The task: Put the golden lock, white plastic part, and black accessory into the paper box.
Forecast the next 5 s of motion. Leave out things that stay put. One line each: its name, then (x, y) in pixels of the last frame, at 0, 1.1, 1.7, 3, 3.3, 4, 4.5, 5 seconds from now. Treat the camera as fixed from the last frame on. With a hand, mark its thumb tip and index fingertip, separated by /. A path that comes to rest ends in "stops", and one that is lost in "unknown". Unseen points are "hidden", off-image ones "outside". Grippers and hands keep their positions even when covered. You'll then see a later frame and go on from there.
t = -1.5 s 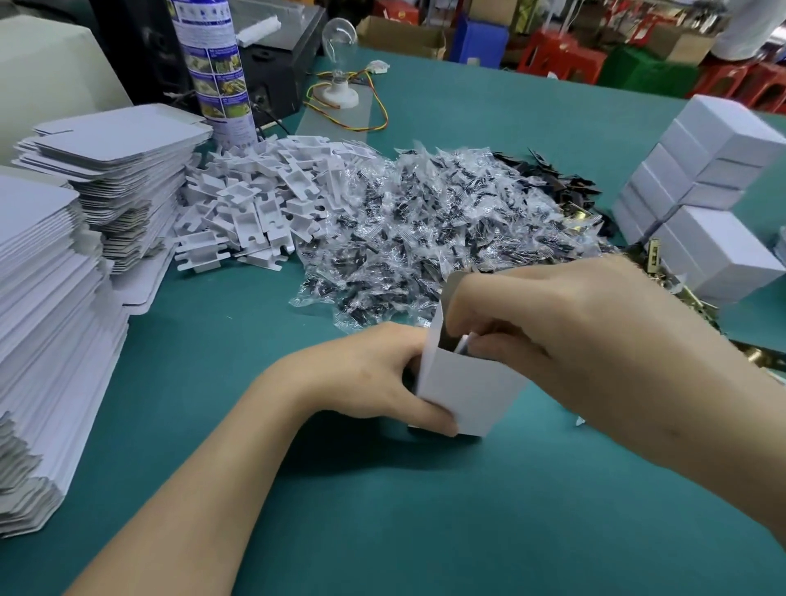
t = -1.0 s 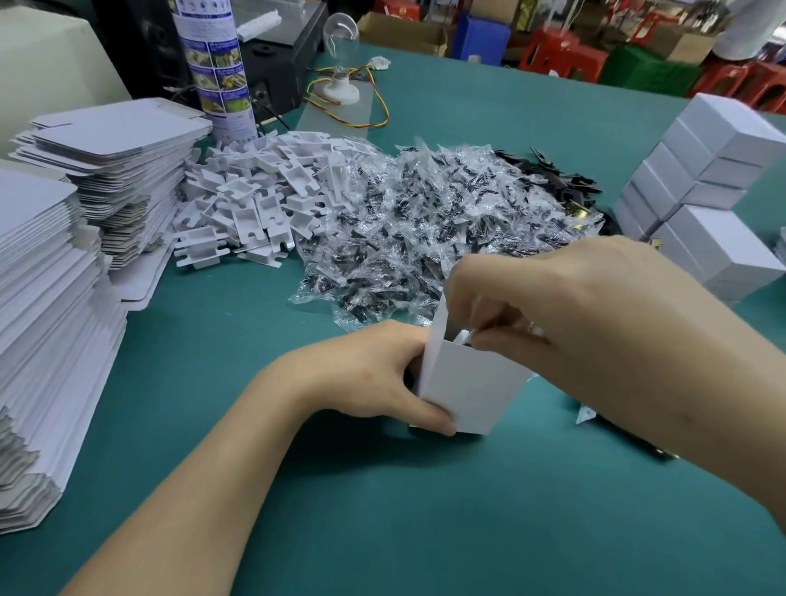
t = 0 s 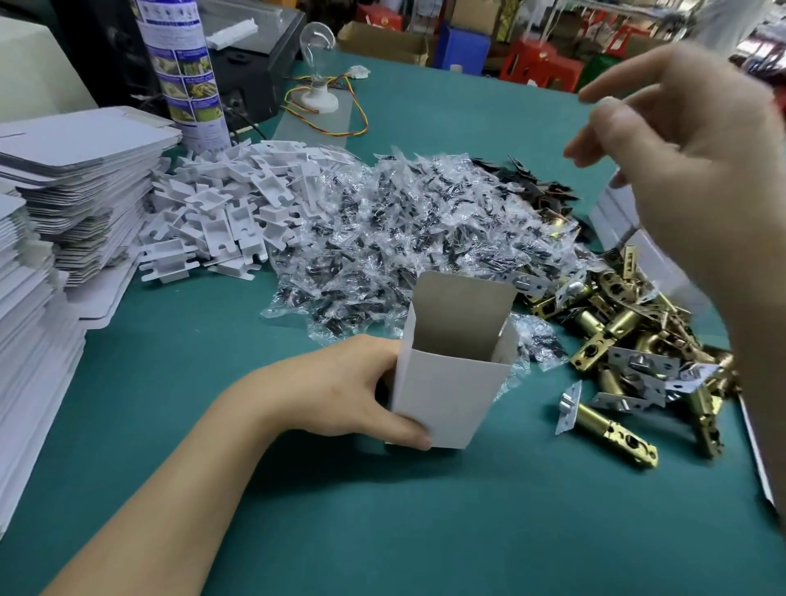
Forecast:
white paper box: (452, 375) (453, 375) (453, 375) (450, 372) (450, 371) (451, 373) (448, 366) (437, 363)
black metal strike plate: hidden hidden (526, 172) (476, 290) (451, 325) (452, 323) (455, 315) (430, 311)
left hand: (431, 434)/(449, 393) (434, 436)/(452, 398) (430, 437)/(445, 403) (431, 432)/(452, 386) (431, 436)/(449, 390) (428, 440)/(447, 393) (430, 428)/(444, 385) (427, 415)/(443, 355)
right hand: (602, 112)/(587, 103) (531, 201)/(526, 204) (533, 169)/(540, 165) (502, 296)/(459, 265) (474, 317)/(427, 289) (449, 285)/(429, 284) (465, 278)/(444, 274) (446, 305)/(436, 313)

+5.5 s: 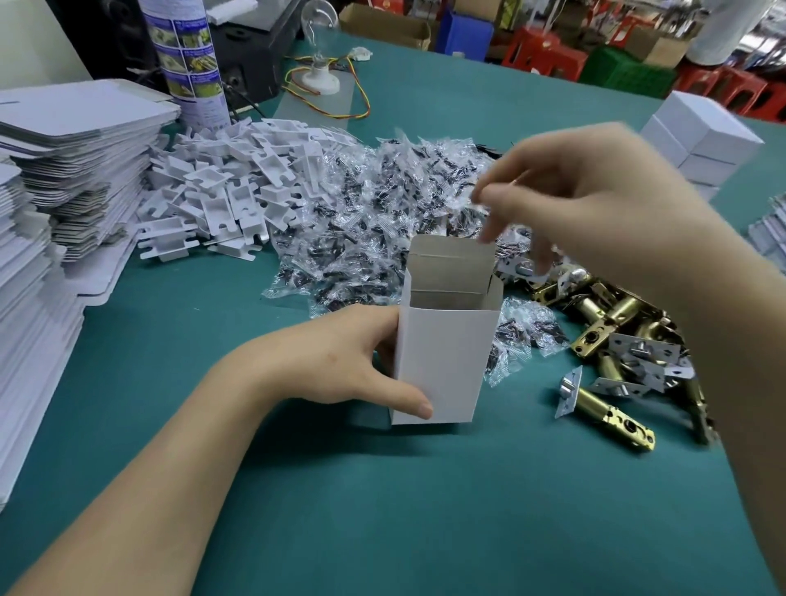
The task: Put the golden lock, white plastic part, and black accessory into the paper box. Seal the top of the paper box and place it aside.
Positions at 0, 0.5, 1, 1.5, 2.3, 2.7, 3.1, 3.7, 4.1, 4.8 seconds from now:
white paper box: (446, 347) (452, 351) (452, 351) (448, 354) (450, 352) (443, 350) (450, 355) stops
small clear bag of screws: hidden hidden (538, 249) (447, 295) (446, 318) hidden hidden hidden hidden hidden
left hand: (430, 402)/(447, 350) (433, 416)/(453, 373) (435, 415)/(453, 371) (438, 416)/(457, 378) (435, 370)/(442, 338) (422, 342)/(399, 252) (418, 329)/(434, 308) (420, 324)/(437, 300) (421, 326)/(434, 290) (443, 305)/(451, 296)
right hand: (488, 186)/(478, 200) (500, 344)/(514, 322) (541, 238)/(529, 237) (470, 285)/(462, 286) (538, 265)/(539, 249) (473, 319)/(489, 275) (482, 319)/(478, 311) (505, 296)/(481, 318) (504, 300)/(488, 291) (498, 305)/(468, 296)

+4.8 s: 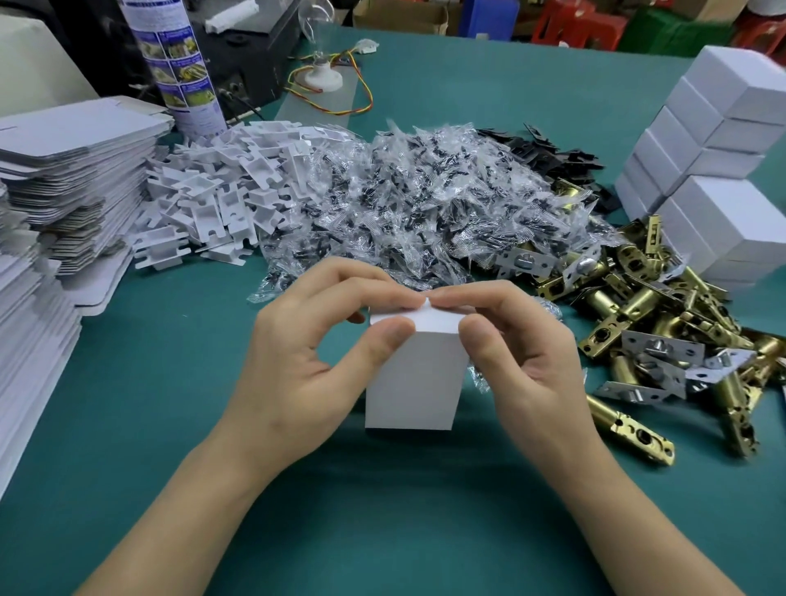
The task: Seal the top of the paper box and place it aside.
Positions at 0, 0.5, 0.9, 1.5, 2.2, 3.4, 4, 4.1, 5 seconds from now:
white paper box: (416, 367) (416, 365) (416, 366) (415, 368) (416, 375) (417, 369) (416, 386) (415, 390) (428, 323)
left hand: (401, 309)/(414, 298) (391, 305)/(413, 293) (390, 311)/(410, 296) (398, 321)/(411, 310) (402, 339)/(415, 311) (395, 334)/(416, 315) (399, 365)/(423, 344) (401, 373)/(424, 348) (419, 318)/(421, 299)
right hand: (464, 306)/(433, 297) (462, 303)/(434, 293) (459, 309)/(431, 294) (459, 320)/(437, 300) (449, 347)/(446, 307) (449, 340)/(440, 331) (449, 373)/(447, 363) (453, 383)/(447, 369) (430, 364)/(480, 282)

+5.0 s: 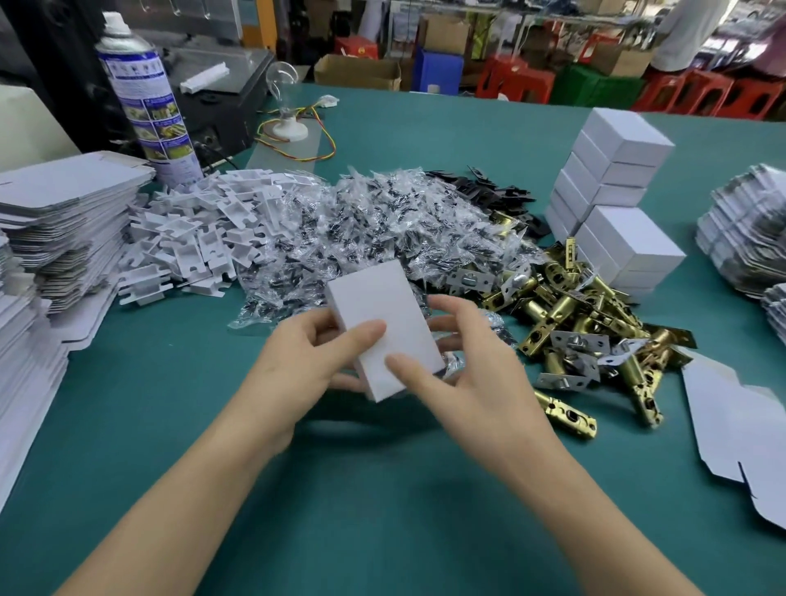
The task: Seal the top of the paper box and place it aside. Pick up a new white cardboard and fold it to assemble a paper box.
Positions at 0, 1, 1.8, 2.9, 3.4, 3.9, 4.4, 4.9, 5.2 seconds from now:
white paper box: (384, 328) (637, 214) (635, 217) (623, 218) stops
white cardboard box blank: (61, 178) (61, 178) (61, 178) (68, 178) (63, 182) (67, 184) (278, 148) (363, 259) (345, 266)
left hand: (379, 327)/(381, 313) (431, 332)/(447, 330) (433, 339)/(449, 334) (108, 205)/(80, 180) (80, 195)/(70, 196) (83, 193)/(95, 185) (250, 166)/(247, 129) (348, 284)/(341, 238) (323, 259)/(335, 244)
right hand: (389, 361)/(427, 296) (613, 229)/(673, 203) (614, 241)/(668, 208) (316, 357)/(315, 297) (327, 332)/(324, 302) (325, 334)/(327, 306) (356, 289)/(354, 271) (398, 268)/(386, 254) (387, 275)/(365, 267)

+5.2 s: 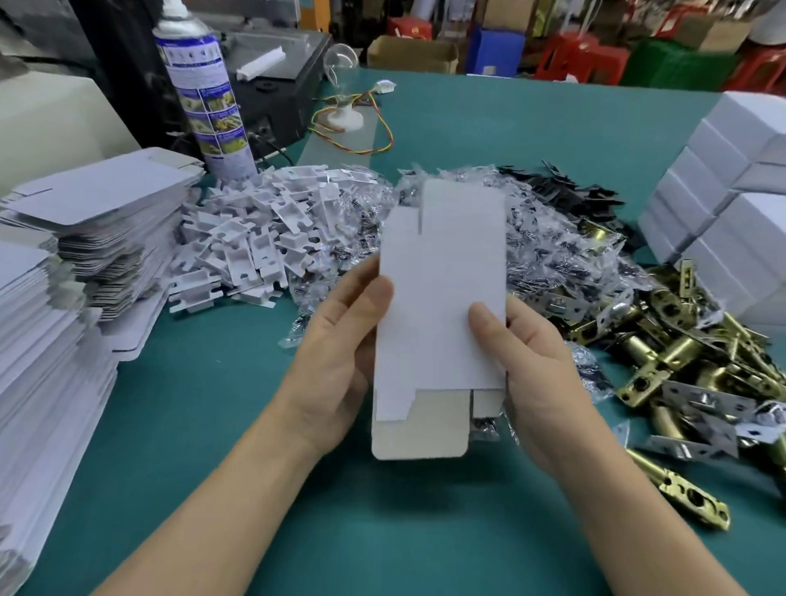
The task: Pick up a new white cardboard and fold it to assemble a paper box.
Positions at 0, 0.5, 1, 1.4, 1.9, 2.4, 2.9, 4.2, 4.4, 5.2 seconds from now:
white cardboard box blank: (441, 316) (431, 349) (450, 396) (464, 362) (453, 339) (429, 337) (450, 315) (442, 365) (443, 383) (425, 413)
left hand: (397, 287)/(408, 263) (423, 292)/(419, 243) (447, 348)/(409, 309) (399, 279)/(379, 249) (408, 282)/(431, 288) (383, 283)/(413, 281) (425, 325)/(434, 314) (426, 314)/(426, 288) (427, 315)/(426, 304) (434, 328)/(447, 330)
right hand: (472, 308)/(446, 296) (435, 328)/(415, 305) (412, 369)/(376, 321) (466, 332)/(399, 316) (461, 306)/(427, 303) (442, 324)/(435, 301) (470, 316)/(462, 286) (476, 328)/(475, 287) (476, 330)/(474, 310) (484, 307)/(473, 285)

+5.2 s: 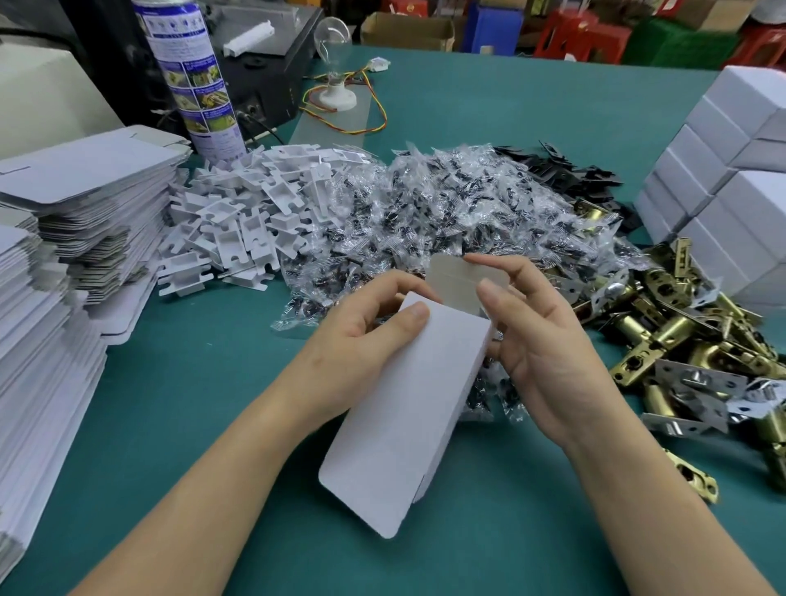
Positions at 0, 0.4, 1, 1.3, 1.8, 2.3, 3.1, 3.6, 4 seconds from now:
white cardboard box blank: (415, 387) (402, 377) (407, 373) (410, 372) (416, 375) (417, 379) (407, 375) (417, 365) (447, 320)
left hand: (427, 308)/(440, 309) (425, 301)/(427, 278) (471, 373)/(452, 307) (474, 374)/(436, 278) (479, 392)/(441, 280) (481, 395)/(447, 275) (453, 376)/(435, 262) (416, 291)/(429, 257) (458, 360)/(454, 307)
right hand: (478, 285)/(466, 264) (457, 312)/(458, 274) (461, 318)/(461, 277) (465, 310)/(454, 281) (466, 309)/(439, 283) (458, 324)/(443, 288) (427, 333)/(410, 272) (472, 299)/(454, 274) (461, 309)/(440, 308)

